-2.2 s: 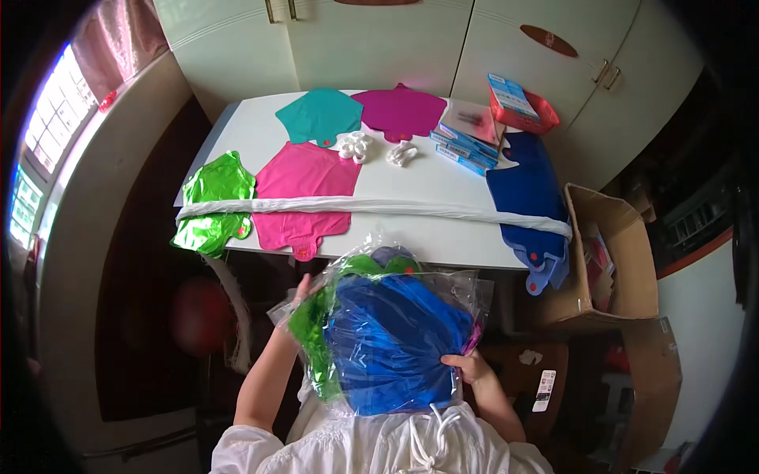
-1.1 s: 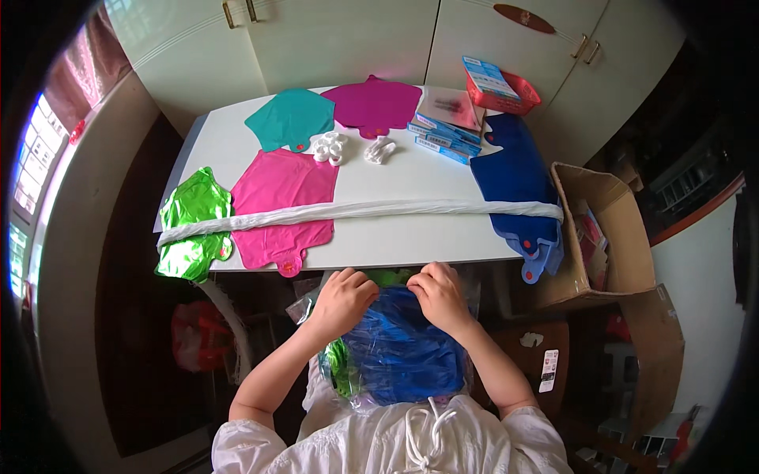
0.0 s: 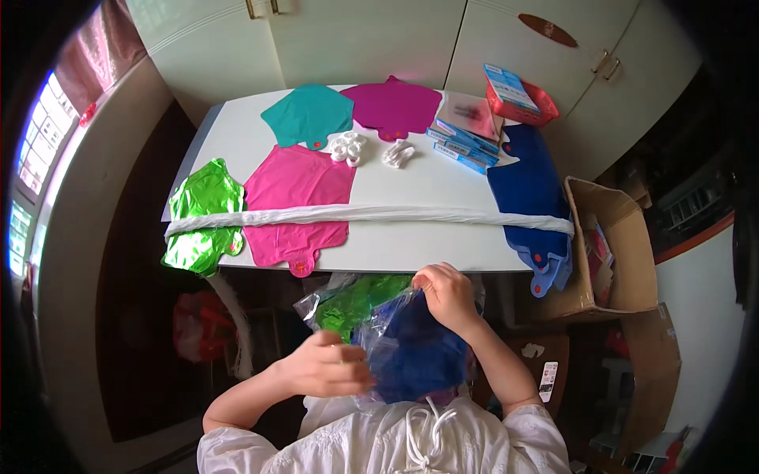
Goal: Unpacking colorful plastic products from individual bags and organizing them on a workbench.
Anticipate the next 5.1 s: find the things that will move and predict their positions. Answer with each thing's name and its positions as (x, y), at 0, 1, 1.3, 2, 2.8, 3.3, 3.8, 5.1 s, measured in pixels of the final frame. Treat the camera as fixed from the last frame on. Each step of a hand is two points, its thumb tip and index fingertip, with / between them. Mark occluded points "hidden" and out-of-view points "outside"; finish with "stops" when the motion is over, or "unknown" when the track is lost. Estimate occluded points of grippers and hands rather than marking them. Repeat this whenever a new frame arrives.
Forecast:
stack of blue foil balloons: (415, 350) (396, 220) (400, 218) (400, 215) (400, 215) (396, 219) (399, 213) (349, 132)
clear plastic bag: (406, 344) (391, 222) (387, 235) (390, 227) (391, 233) (385, 235) (383, 232) (345, 154)
left hand: (365, 377)/(366, 380) (347, 253)/(345, 246) (336, 295)/(341, 291) (382, 262)/(377, 253) (352, 321)/(362, 323) (324, 304)/(331, 296) (356, 312)/(360, 302) (300, 225)/(297, 209)
right hand: (417, 277)/(419, 282) (335, 178)/(352, 173) (330, 195)/(346, 188) (379, 229)/(366, 200) (376, 229)/(363, 200) (384, 226)/(371, 198) (392, 275)/(401, 276) (522, 59)/(520, 33)

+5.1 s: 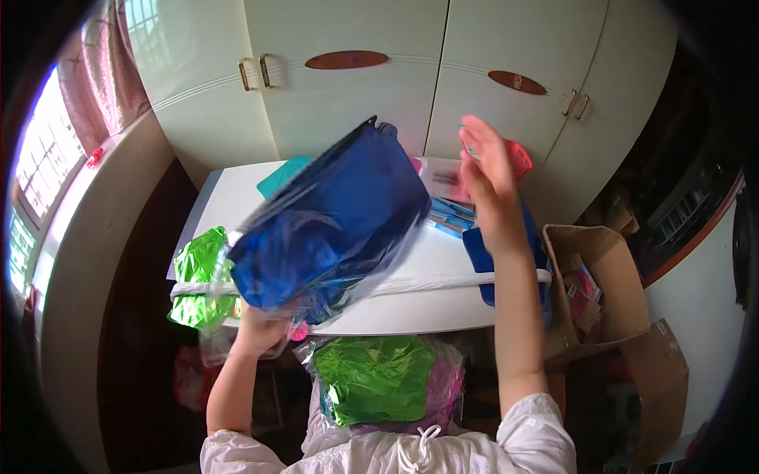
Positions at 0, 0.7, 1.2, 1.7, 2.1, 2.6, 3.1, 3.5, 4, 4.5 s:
stack of blue foil balloons: (332, 219) (308, 279) (119, 267) (274, 248) (468, 220) (536, 216) (529, 218) (516, 230) stops
clear plastic bag: (332, 233) (336, 260) (366, 262) (391, 288) stops
left hand: (294, 299)/(292, 286) (254, 310)/(258, 284) (119, 305)/(115, 287) (184, 274)/(191, 245) (438, 210)/(442, 209) (527, 179)/(527, 183) (511, 199)/(510, 198) (496, 213)/(481, 202) (490, 211)/(475, 196) (488, 218)/(479, 211)
right hand: (464, 157)/(470, 119) (431, 159)/(421, 169) (426, 203)/(424, 212) (415, 197)/(386, 201) (523, 215)/(509, 206) (572, 204)/(557, 209) (560, 218)/(560, 210) (540, 224)/(539, 227) (528, 210)/(533, 216) (533, 203)/(533, 210)

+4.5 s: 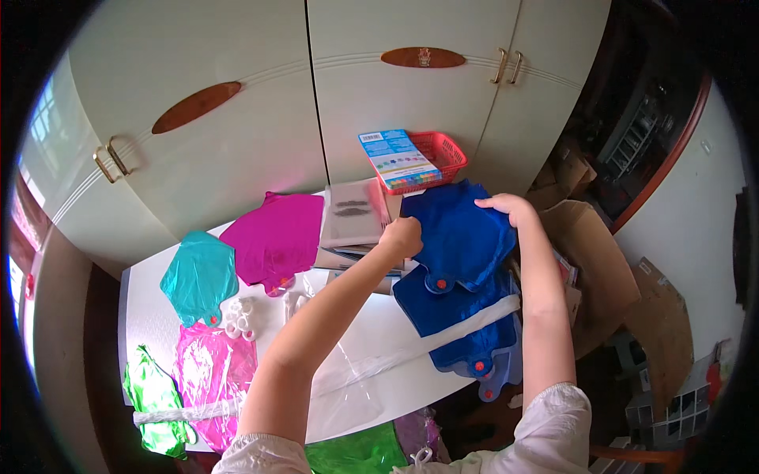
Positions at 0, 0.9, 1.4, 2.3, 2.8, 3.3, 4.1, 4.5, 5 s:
stack of blue foil balloons: (459, 237) (514, 217) (457, 265) (446, 251) (451, 251) (451, 248) (448, 243) (442, 242) (440, 245)
left hand: (421, 244)/(409, 237) (470, 265)/(434, 195) (427, 284)/(416, 285) (406, 259)/(391, 238) (414, 262)/(402, 242) (384, 258)/(384, 249) (378, 271)/(380, 268) (381, 265)/(385, 265) (310, 227)/(307, 214)
right hand: (475, 203)/(477, 208) (549, 146)/(525, 128) (464, 227)/(457, 224) (495, 250)/(499, 246) (490, 245)/(503, 235) (492, 233)/(497, 228) (493, 235)/(505, 220) (484, 234)/(494, 221) (490, 233)/(494, 227)

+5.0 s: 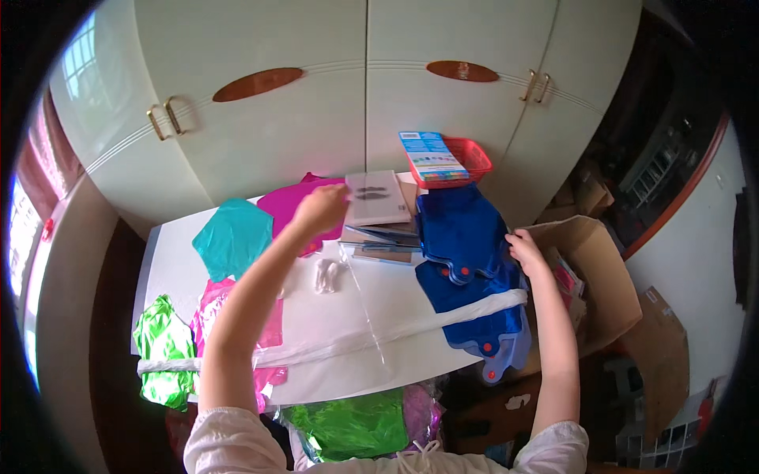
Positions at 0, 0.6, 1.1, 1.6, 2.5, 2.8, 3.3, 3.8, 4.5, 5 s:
dark blue foil balloon: (472, 306) (472, 306) (472, 306) (473, 303) (472, 288) (489, 286) (545, 215) (468, 227) (459, 225) (459, 225)
teal foil balloons: (232, 238) (216, 239) stops
left hand: (349, 205)/(346, 194) (256, 248)/(238, 224) (296, 238)/(290, 206) (440, 335)/(439, 331) (465, 309)/(470, 306) (478, 308)/(485, 304) (529, 174)/(536, 169) (446, 251)/(450, 248) (449, 446)/(465, 439) unknown
right hand: (506, 234)/(511, 230) (500, 229)/(507, 219) (516, 259)/(523, 245) (488, 353)/(491, 332) (495, 332)/(507, 301) (512, 313)/(522, 290) (483, 341)/(486, 317) (483, 341)/(487, 318) (463, 299)/(463, 279) (446, 271)/(447, 255)

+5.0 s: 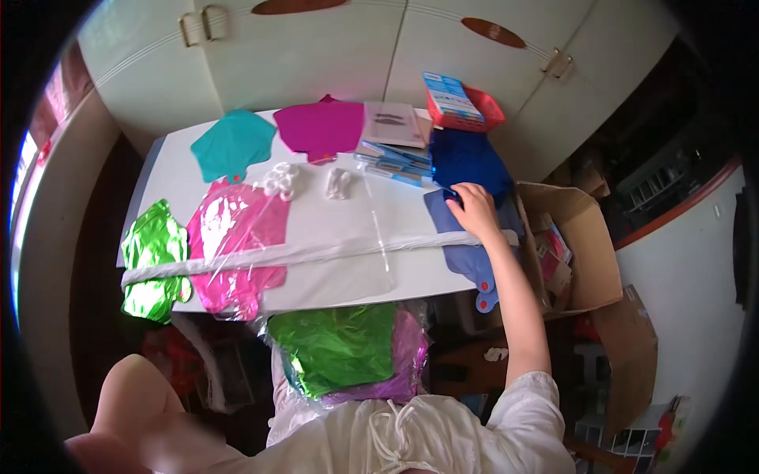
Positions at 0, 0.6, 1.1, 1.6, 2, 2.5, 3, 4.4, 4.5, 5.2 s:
clear plastic bag: (296, 243) (247, 265) (203, 324) (171, 377) (221, 365) hidden hidden hidden hidden hidden
stack of green foil balloons: (334, 350) (334, 350) (334, 350) (334, 350) (334, 350) (334, 350) (334, 350) (332, 350) (330, 351) (321, 358)
clear plastic bag: (334, 350) (334, 350) (334, 350) (334, 350) (334, 350) (334, 350) (334, 350) (333, 353) (331, 355) (322, 361)
left hand: outside (164, 424)/(133, 424) (215, 366)/(220, 252) (183, 388)/(170, 384) (237, 369)/(226, 364) (265, 369)/(259, 366) (290, 366)/(283, 359) (267, 343)/(267, 347) (265, 347)/(266, 349) (259, 346)/(261, 345)
right hand: (454, 200)/(457, 186) (364, 221)/(375, 193) (280, 287)/(263, 275) (291, 384)/(266, 372) (341, 399)/(323, 378) (350, 394)/(336, 373) (349, 387)/(334, 363) (350, 398)/(345, 394) (350, 401)/(347, 398) (323, 417)/(319, 413)

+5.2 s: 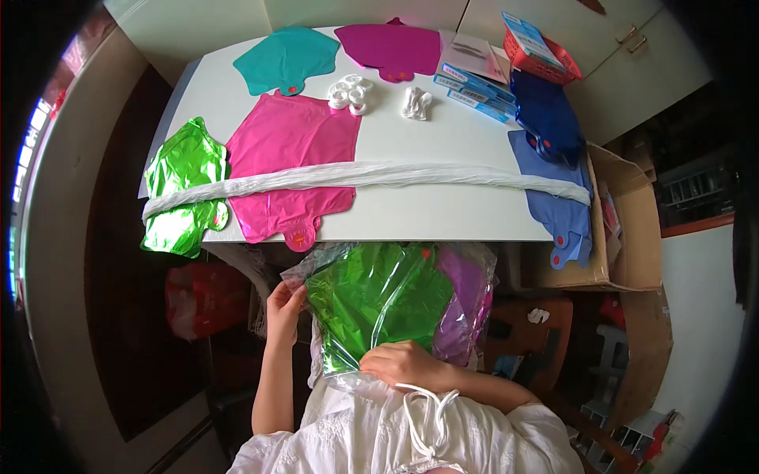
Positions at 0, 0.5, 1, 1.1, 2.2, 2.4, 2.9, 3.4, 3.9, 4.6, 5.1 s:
stack of green foil balloons: (379, 302) (379, 304) (382, 305) (381, 305) (379, 306) (390, 306) (391, 305) (402, 311) (479, 278) (402, 298) (409, 278)
clear plastic bag: (379, 306) (380, 307) (382, 308) (382, 309) (381, 309) (392, 310) (394, 311) (402, 317) (458, 320) (392, 322) (362, 312)
left hand: (301, 285)/(303, 284) (312, 310)/(318, 311) (301, 301)/(305, 305) (297, 300)/(302, 305) (298, 292)/(298, 293) (300, 289)/(304, 292) (308, 278)/(314, 289) (304, 284)/(311, 288) (373, 393)/(370, 338) (341, 358)/(348, 338) (328, 315)/(336, 293)
right hand: (372, 372)/(368, 367) (392, 367)/(393, 362) (399, 373)/(399, 369) (396, 374)/(397, 370) (456, 311)/(457, 319) (470, 304)/(470, 311) (480, 294)/(480, 302) (488, 315)/(489, 324) (427, 341)/(426, 331) (421, 275)/(429, 242) (476, 258)/(463, 246)

